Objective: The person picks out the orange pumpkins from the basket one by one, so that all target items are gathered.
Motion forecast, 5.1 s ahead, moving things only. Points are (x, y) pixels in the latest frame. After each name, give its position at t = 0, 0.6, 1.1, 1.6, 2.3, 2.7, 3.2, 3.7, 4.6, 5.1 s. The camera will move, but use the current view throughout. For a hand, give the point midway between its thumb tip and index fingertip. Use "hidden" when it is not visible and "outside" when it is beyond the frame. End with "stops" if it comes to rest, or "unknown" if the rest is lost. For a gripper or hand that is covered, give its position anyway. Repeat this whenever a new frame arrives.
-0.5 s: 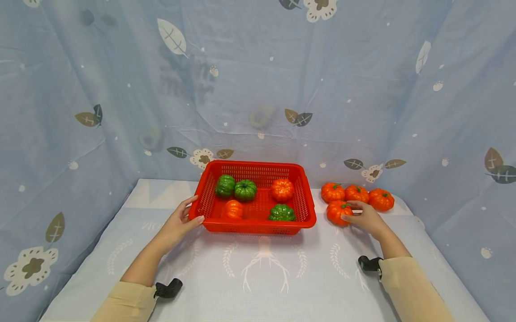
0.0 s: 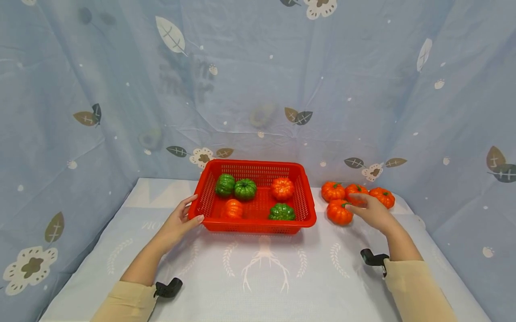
orange pumpkin: (233, 209) (233, 209) (233, 209) (233, 209) (233, 209) (233, 209) (235, 205) (248, 191) (326, 189) (363, 203)
right hand: (345, 202) (306, 193) (266, 195) (242, 196) (230, 202) (227, 205) (231, 199) (247, 185) (326, 181) (364, 193)

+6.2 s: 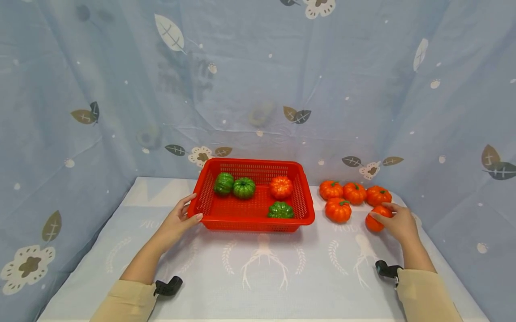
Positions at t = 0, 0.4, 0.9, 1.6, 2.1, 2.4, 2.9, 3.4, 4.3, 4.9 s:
orange pumpkin: (378, 219) (375, 216) (375, 215) (368, 215) stops
right hand: (377, 209) (373, 208) (368, 208) (365, 211) (363, 211) (363, 210) (362, 206) (348, 193) (286, 181) (276, 181)

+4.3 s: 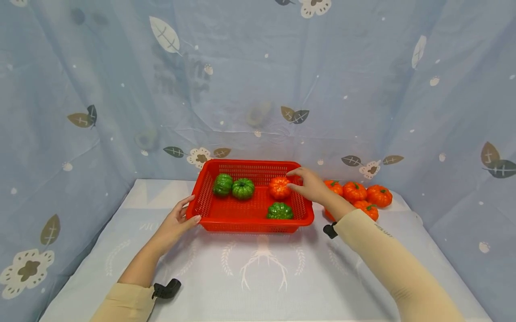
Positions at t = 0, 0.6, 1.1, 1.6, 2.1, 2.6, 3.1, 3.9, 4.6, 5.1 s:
orange pumpkin: (280, 188) (280, 188) (279, 190) (280, 192) (280, 192) (291, 183) (330, 189) (393, 208) (395, 214) (394, 217)
right hand: (285, 181) (275, 182) (275, 187) (276, 189) (275, 190) (289, 180) (330, 185) (393, 204) (396, 212) (398, 209)

